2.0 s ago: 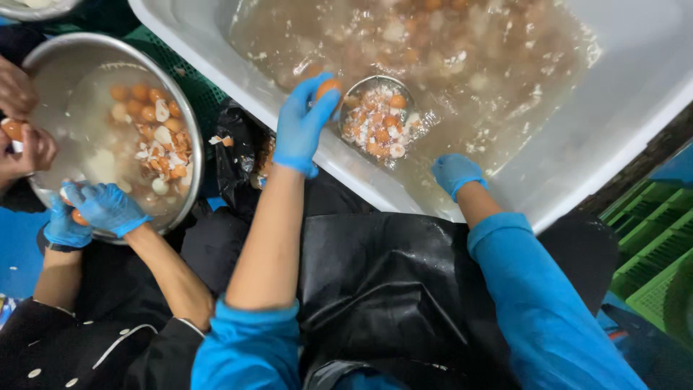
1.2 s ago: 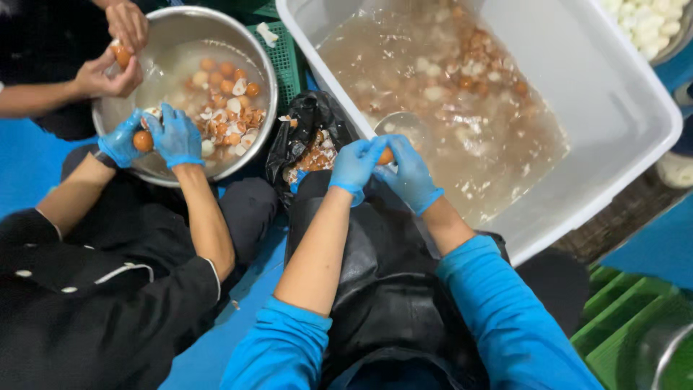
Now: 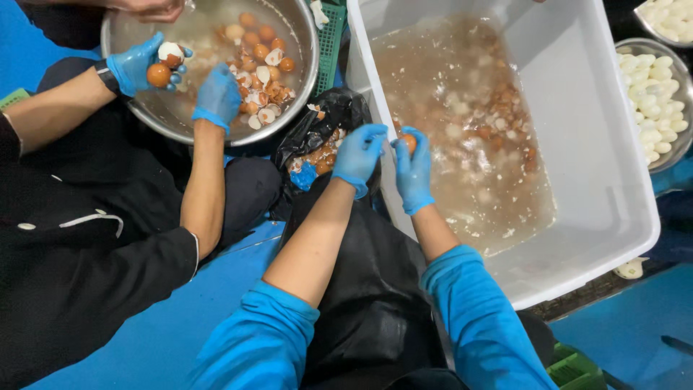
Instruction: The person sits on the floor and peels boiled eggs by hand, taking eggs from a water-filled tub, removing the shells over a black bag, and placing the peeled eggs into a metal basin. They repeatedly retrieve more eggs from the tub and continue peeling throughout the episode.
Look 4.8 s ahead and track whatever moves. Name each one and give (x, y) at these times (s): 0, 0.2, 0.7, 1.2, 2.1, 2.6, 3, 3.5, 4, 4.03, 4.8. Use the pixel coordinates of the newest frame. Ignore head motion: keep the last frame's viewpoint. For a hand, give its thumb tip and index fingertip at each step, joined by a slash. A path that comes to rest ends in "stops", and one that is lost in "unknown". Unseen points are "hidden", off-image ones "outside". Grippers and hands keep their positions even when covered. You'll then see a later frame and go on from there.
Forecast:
boiled egg: (406, 143) (405, 138) (368, 135) (338, 152) (331, 155) (323, 150) (329, 151) (329, 152) (321, 147) stops
left hand: (381, 139)/(383, 130) (400, 153)/(399, 131) (365, 147)/(361, 125) (341, 155)/(339, 146) (325, 154)/(326, 144) (322, 154)/(319, 136) (333, 156)/(326, 137) (332, 157)/(326, 139) (316, 154)/(315, 137) (313, 153)/(314, 137) (315, 153)/(316, 143)
right hand: (400, 142)/(406, 130) (415, 135)/(405, 124) (373, 138)/(373, 120) (344, 155)/(338, 146) (342, 140)/(336, 139) (333, 147)/(331, 139) (338, 145)/(331, 139) (342, 140)/(336, 139) (347, 136)/(338, 131) (345, 138)/(336, 131) (327, 153)/(323, 137)

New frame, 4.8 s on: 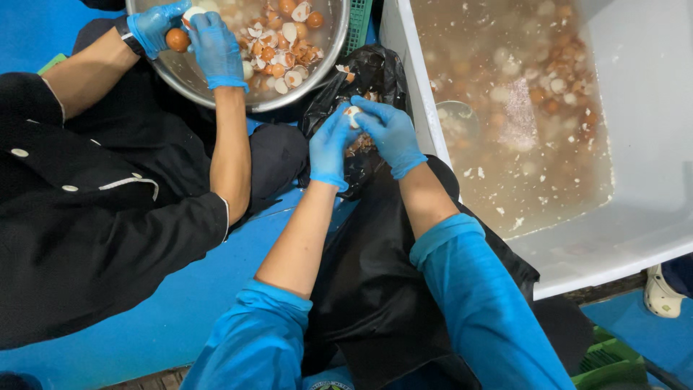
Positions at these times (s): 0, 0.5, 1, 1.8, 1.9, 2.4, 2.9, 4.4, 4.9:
left hand: (345, 119)/(347, 108) (349, 119)/(346, 108) (349, 123)/(346, 99) (360, 129)/(350, 107) (360, 127)/(350, 104) (345, 114)/(346, 97) (340, 110)/(344, 97) (346, 117)/(355, 116) (348, 122)/(353, 115)
right hand: (358, 119)/(355, 101) (367, 108)/(362, 98) (373, 113)/(369, 102) (372, 107)/(368, 108) (373, 106)/(368, 109) (355, 124)/(355, 101) (368, 118)/(372, 113) (360, 122)/(359, 106) (363, 115)/(360, 111)

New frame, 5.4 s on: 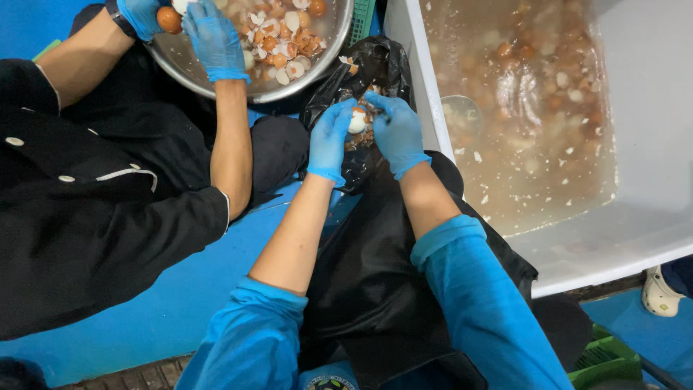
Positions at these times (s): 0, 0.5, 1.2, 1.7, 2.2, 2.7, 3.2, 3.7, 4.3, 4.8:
boiled egg: (356, 120) (355, 120) (357, 122) (351, 116) (357, 119) (355, 112) (331, 107) (343, 122) (355, 124) (361, 127)
left hand: (347, 113)/(353, 102) (365, 124)/(360, 101) (363, 132)/(353, 106) (362, 128)/(348, 100) (363, 130)/(352, 101) (363, 123)/(348, 98) (329, 110)/(326, 92) (339, 120)/(339, 111) (355, 121)/(353, 112) (358, 122)/(355, 114)
right hand: (380, 112)/(370, 94) (365, 110)/(365, 100) (372, 113)/(369, 103) (364, 118)/(365, 108) (371, 117)/(372, 114) (370, 111)/(367, 113) (369, 117)/(368, 118) (378, 111)/(374, 100) (363, 114)/(357, 101) (368, 110)/(363, 104)

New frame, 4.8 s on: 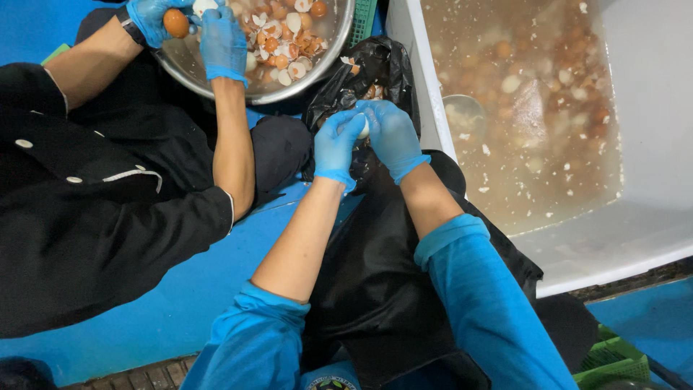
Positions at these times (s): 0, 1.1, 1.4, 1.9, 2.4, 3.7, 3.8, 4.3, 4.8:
left hand: (359, 122)/(356, 114) (356, 111)/(358, 103) (358, 112)/(357, 105) (354, 112)/(360, 101) (362, 121)/(365, 110) (358, 119)/(351, 99) (357, 118)/(351, 100) (349, 119)/(356, 104) (345, 125)/(362, 120)
right hand: (369, 110)/(363, 104) (362, 112)/(362, 94) (369, 110)/(363, 101) (375, 105)/(373, 95) (375, 109)/(373, 96) (364, 115)/(362, 95) (366, 112)/(362, 96) (373, 106)/(371, 95) (383, 103)/(383, 91)

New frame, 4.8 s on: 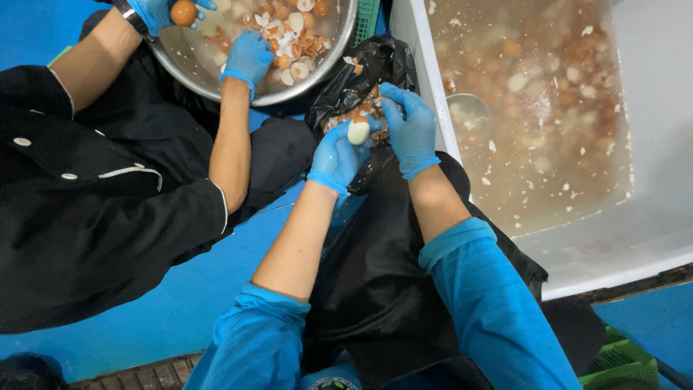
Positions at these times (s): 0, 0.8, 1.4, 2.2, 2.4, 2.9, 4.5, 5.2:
boiled egg: (358, 130) (361, 122) (345, 124) (334, 125) (334, 125) (332, 122) hidden hidden
left hand: (347, 125)/(364, 120) (354, 119)/(358, 117) (338, 116)/(359, 110) (328, 109)/(365, 109) (326, 107)/(365, 106) (325, 107)/(355, 97) outside (463, 47)/(469, 24)
right hand: (386, 103)/(386, 91) (372, 115)/(367, 105) (345, 147)/(346, 103) (368, 127)/(371, 91) (374, 115)/(387, 85) (372, 123)/(382, 80) (493, 223)/(496, 215) (456, 155)/(466, 145)

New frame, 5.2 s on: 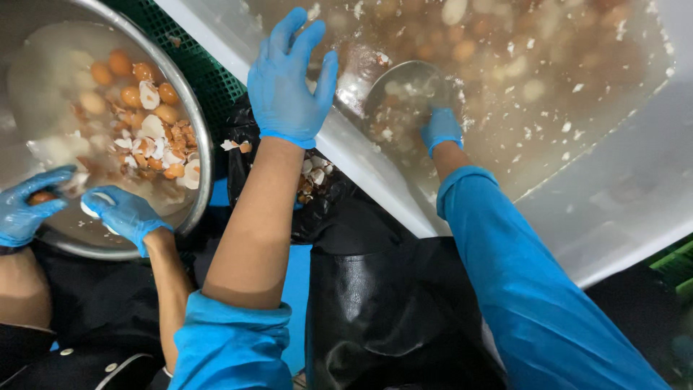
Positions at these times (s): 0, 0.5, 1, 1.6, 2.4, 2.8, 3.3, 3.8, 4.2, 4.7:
boiled egg: hidden hidden hidden hidden (440, 140) (356, 107) (347, 102) (288, 183) (282, 182) (280, 201)
left hand: (331, 58)/(319, 29) (328, 56)/(317, 34) (322, 54)/(315, 35) (320, 56)/(315, 39) (349, 58)/(334, 38) (291, 156)/(285, 135) (299, 169)/(293, 143) (278, 193)/(275, 168) (281, 188)/(278, 170) (276, 198)/(272, 180)
right hand: (421, 121)/(428, 100) (404, 126)/(443, 94) (404, 130)/(434, 109) (380, 136)/(381, 136) (434, 156)/(440, 119) (349, 127)/(343, 94) (345, 105)/(339, 83) (284, 182)/(274, 169) (288, 192)/(279, 170) (279, 199)/(267, 187)

